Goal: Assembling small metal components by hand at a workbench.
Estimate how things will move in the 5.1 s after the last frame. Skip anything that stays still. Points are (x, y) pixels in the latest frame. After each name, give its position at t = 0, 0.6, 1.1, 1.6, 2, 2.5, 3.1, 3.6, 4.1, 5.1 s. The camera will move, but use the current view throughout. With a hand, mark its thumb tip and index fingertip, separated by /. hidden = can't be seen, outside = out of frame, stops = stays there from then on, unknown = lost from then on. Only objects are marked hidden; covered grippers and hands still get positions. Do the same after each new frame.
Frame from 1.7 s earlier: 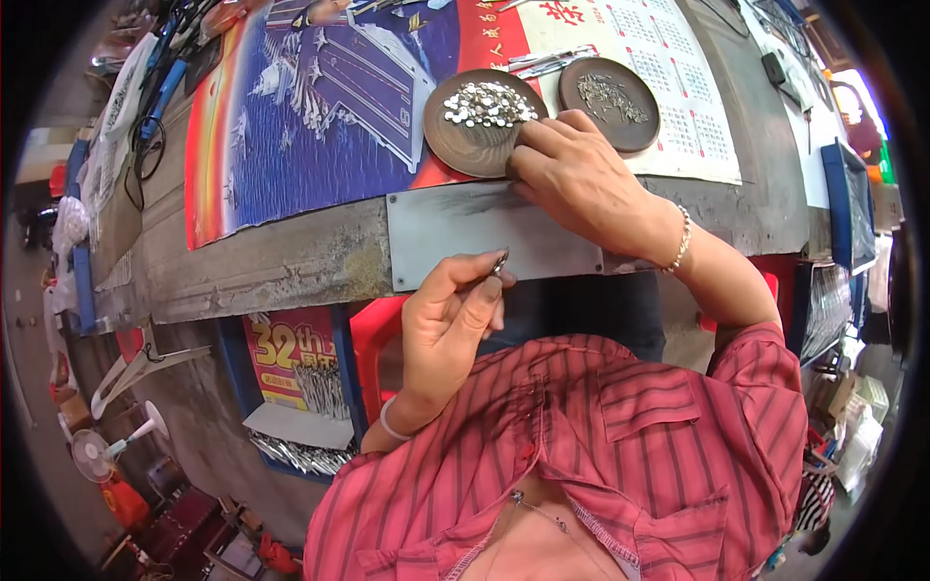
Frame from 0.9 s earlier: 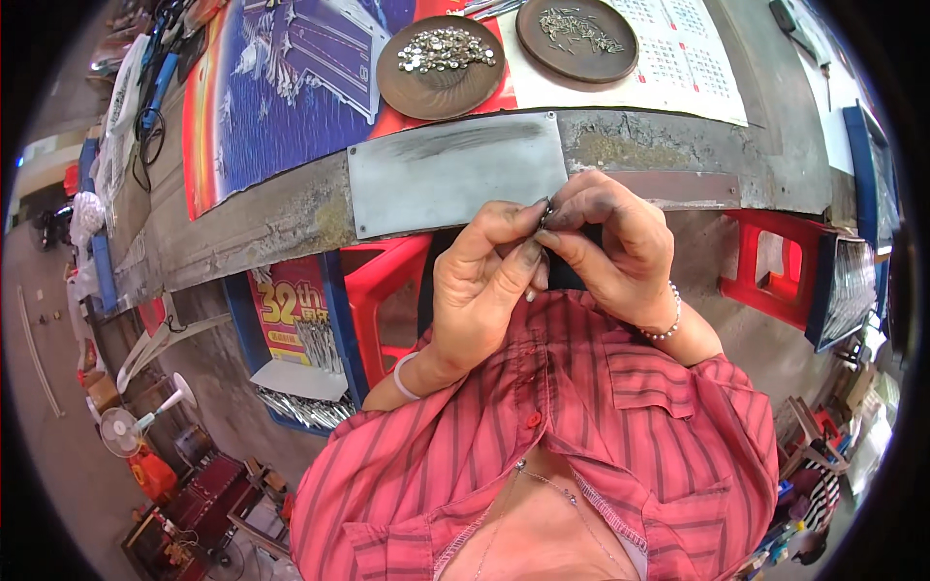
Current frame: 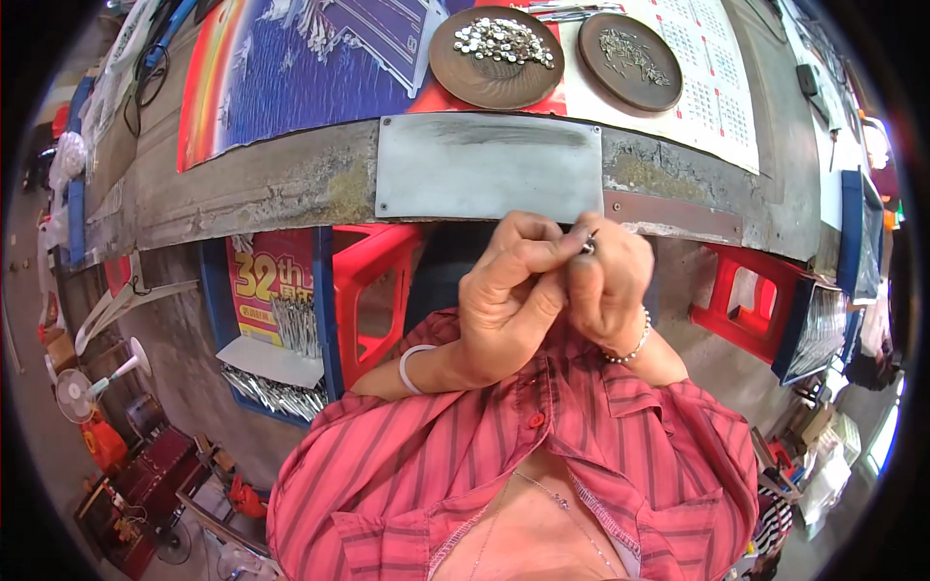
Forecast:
slim pointed metal tool: (587, 245) (572, 232) (534, 195) (561, 144) (492, 149) (528, 143) (563, 207) (564, 236) (544, 229) (568, 235)
small round silver nut: (589, 248) (573, 235) (537, 194) hidden hidden hidden (564, 208) (555, 228) (546, 246) hidden
left hand: (569, 273)/(579, 239) (553, 259)/(554, 230) (514, 211)/(527, 193) (525, 153)/(552, 140) (453, 159)/(489, 142) (492, 151)/(523, 142) (548, 240)/(555, 189) (545, 277)/(544, 232) (540, 266)/(535, 207) (540, 275)/(546, 233)
right hand: (555, 256)/(571, 255) (567, 206)/(642, 151) (663, 185)/(697, 164) (640, 184)/(660, 180) (635, 189)/(657, 182) (627, 186)/(648, 183) (554, 216)/(576, 209) (544, 239)/(573, 238) (544, 254)/(559, 242) (587, 229)/(575, 209)

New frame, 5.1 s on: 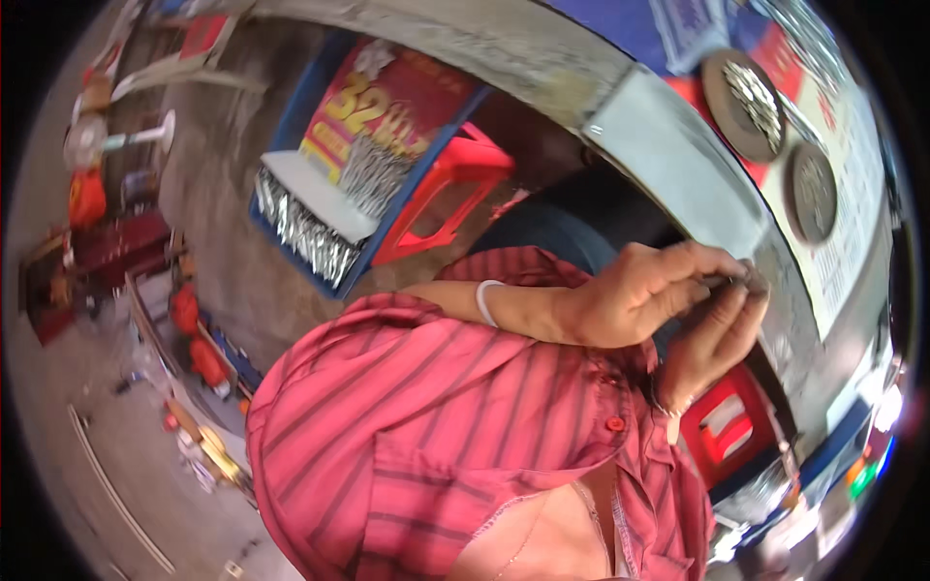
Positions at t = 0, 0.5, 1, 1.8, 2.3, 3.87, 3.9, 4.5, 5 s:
slim pointed metal tool: hidden hidden hidden (800, 126) (809, 108) (696, 269) (700, 269) (731, 291) (727, 286)
left hand: (700, 292)/(732, 267) (372, 156)/(369, 146) (468, 39)/(480, 27) (802, 114)/(800, 104) (802, 103)/(809, 107) (682, 271)/(700, 269) (686, 272)/(703, 270) (719, 291)/(724, 280) (702, 271)/(731, 272)
right hand: (739, 284)/(734, 262) (655, 245)/(654, 234) (780, 281)/(780, 278) (776, 288)/(783, 295) (775, 277)/(779, 285) (826, 203)/(832, 203) (828, 204)/(833, 203) (844, 218)/(838, 193) (756, 272)/(746, 270)

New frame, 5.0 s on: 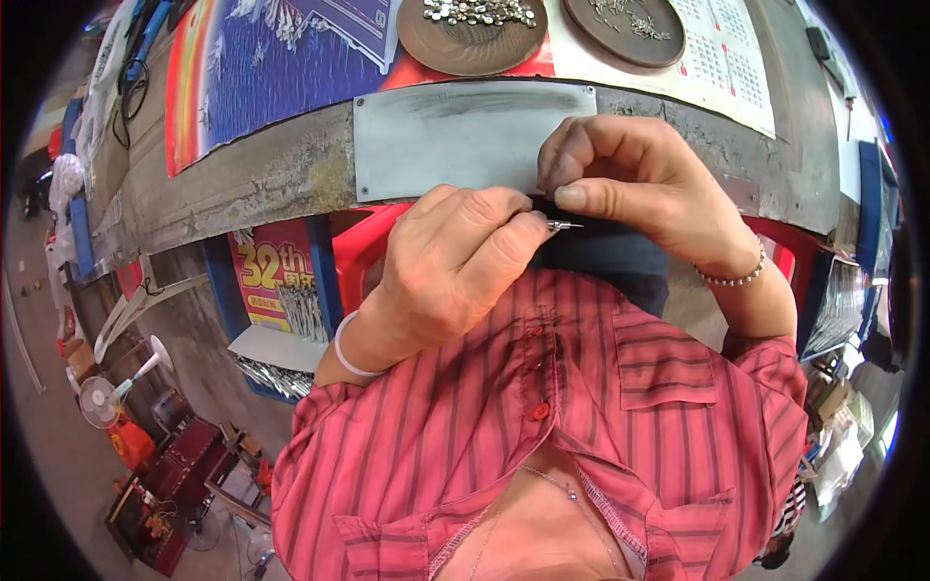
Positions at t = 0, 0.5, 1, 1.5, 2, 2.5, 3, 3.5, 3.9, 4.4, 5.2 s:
slim pointed metal tool: (555, 225) (545, 226) (523, 196) (465, 153) (445, 162) (445, 146) (499, 147) (526, 159) (529, 162) (536, 169) (528, 163)
small round silver nut: hidden hidden hidden hidden hidden hidden (498, 157) (529, 159) (531, 165) (542, 169) (530, 164)
tiny metal screw: (545, 196) (542, 216) hidden hidden hidden hidden hidden hidden hidden hidden hidden
left hand: (526, 231)/(536, 216) (519, 239)/(527, 227) (506, 226)/(509, 205) (454, 163)/(451, 131) (436, 178)/(435, 150) (440, 163)/(450, 132) (489, 181)/(497, 130) (520, 201)/(516, 154) (525, 205)/(522, 153) (534, 208)/(538, 156) (504, 190)/(514, 156)
right hand: (564, 191)/(560, 194) (550, 207)/(554, 215) (543, 210)/(553, 197) (496, 192)/(499, 143) (539, 60)/(544, 42) (516, 118)/(521, 101) (508, 170)/(520, 145) (525, 167)/(540, 150) (525, 172)/(537, 159) (598, 147)/(631, 63) (636, 107)/(701, 64)

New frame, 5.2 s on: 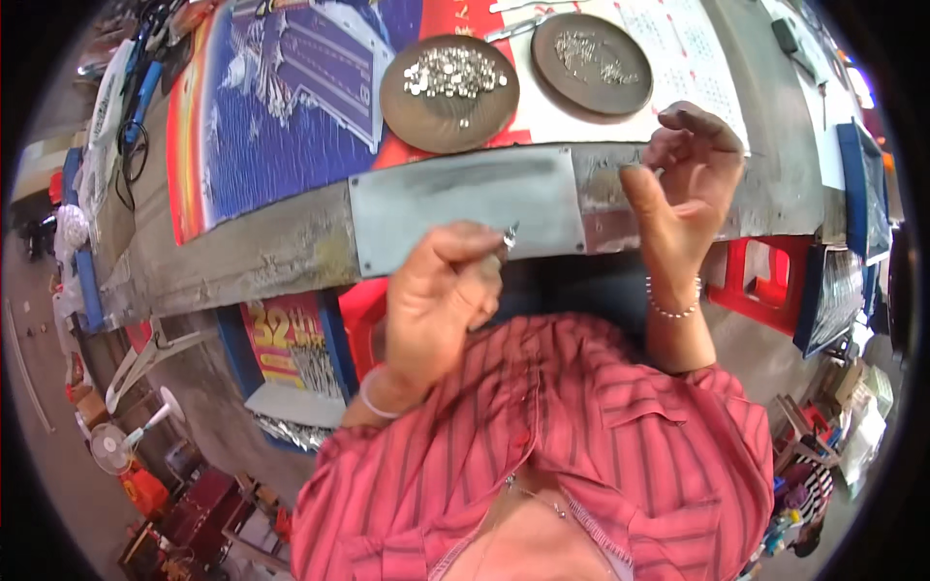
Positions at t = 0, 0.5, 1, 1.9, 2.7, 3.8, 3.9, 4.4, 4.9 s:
slim pointed metal tool: (507, 241) (537, 177) (518, 181) (497, 253) (498, 265) (502, 273) (505, 295) (311, 303) hidden
small round silver nut: (509, 241) hidden hidden (499, 257) (500, 270) hidden hidden hidden hidden
left hand: (488, 268)/(493, 237) (503, 188)/(527, 171) (473, 202)/(510, 178) (488, 282)/(481, 233) (490, 296)/(477, 253) (490, 306)/(480, 252) (497, 317)/(487, 272) (321, 328)/(315, 312) (275, 347)/(270, 340)
right hand: (605, 168)/(666, 110) (656, 180)/(662, 169) (638, 183)/(654, 181) (488, 257)/(506, 245) (498, 279)/(512, 267) (502, 260)/(502, 261) (511, 277)/(509, 272) (477, 314)/(468, 296) (508, 299)/(505, 281)

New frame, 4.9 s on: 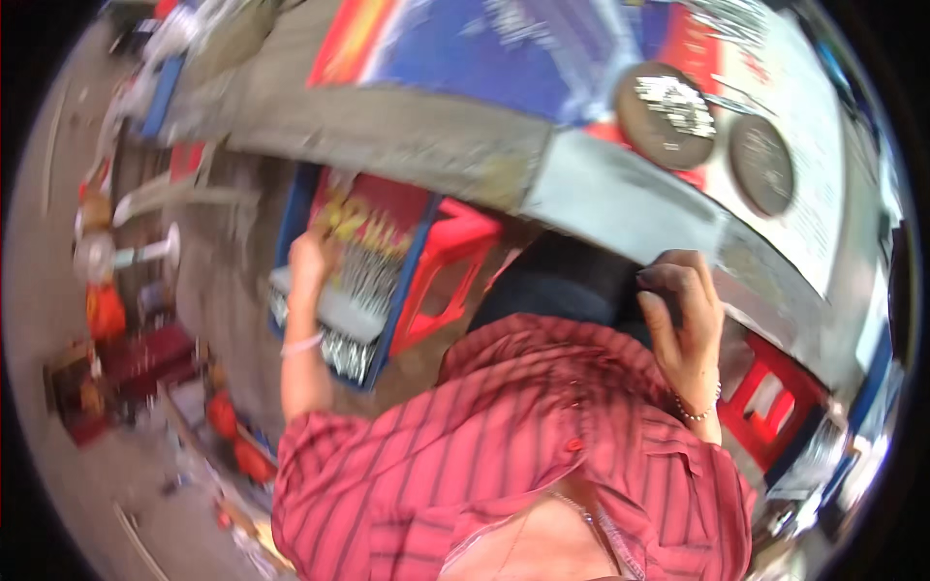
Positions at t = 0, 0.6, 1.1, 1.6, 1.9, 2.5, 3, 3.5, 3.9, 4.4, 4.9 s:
slim pointed metal tool: hidden (736, 90) (602, 157) (655, 277) (682, 277) (688, 296) (684, 317) (675, 323) (669, 326) (659, 246) (629, 192)
tiny metal screw: hidden hidden hidden hidden hidden (709, 288) (693, 304) (682, 313) hidden hidden hidden
left hand: (334, 236)/(330, 228) (731, 92)/(725, 77) (600, 161)/(620, 119) (640, 292)/(657, 273) (669, 286)/(680, 277) (675, 296)/(687, 278) (671, 321)/(677, 299) (658, 328)/(663, 304) (647, 344)/(639, 307) (635, 253)/(649, 238) (621, 206)/(629, 190)
right hand: (644, 297)/(653, 281) (718, 274)/(727, 273) (769, 173)/(777, 165) (773, 147)/(778, 149) (787, 157)/(781, 161) (731, 278)/(729, 270) (705, 294)/(702, 277) (687, 317)/(693, 299) (672, 319)/(676, 304) (677, 259)/(671, 241) (680, 183)/(675, 160)

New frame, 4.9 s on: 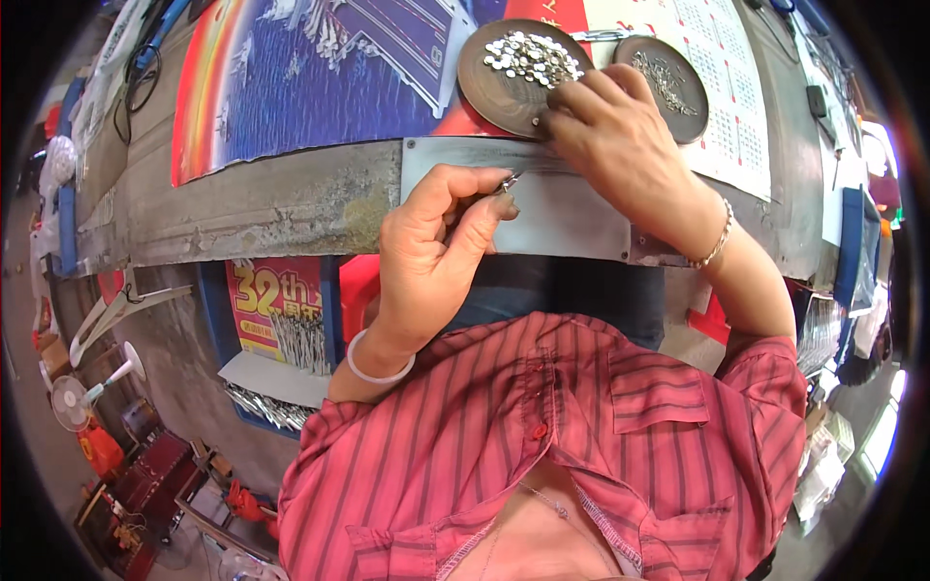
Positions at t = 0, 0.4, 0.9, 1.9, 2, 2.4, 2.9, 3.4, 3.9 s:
slim pointed metal tool: (504, 186) (502, 188) (562, 191) (596, 241) (602, 256) (583, 247) (586, 251) (578, 218) (597, 178)
small round silver nut: (536, 122) hidden hidden (601, 244) (598, 244) (588, 245) (587, 228) (586, 213) hidden
left hand: (499, 205)/(504, 183) (497, 206)/(502, 181) (546, 223)/(557, 176) (580, 278)/(589, 245) (590, 284)/(601, 251) (569, 280)/(568, 241) (575, 261)/(572, 232) (558, 224)/(571, 196) (559, 188)/(588, 174)
right hand: (570, 144)/(556, 120) (559, 141)/(543, 120) (587, 235)/(596, 216) (592, 250)/(602, 244) (623, 219)/(612, 215) (606, 208)/(702, 145) (585, 237)/(675, 160) (696, 211)/(720, 189) (672, 204)/(684, 203)

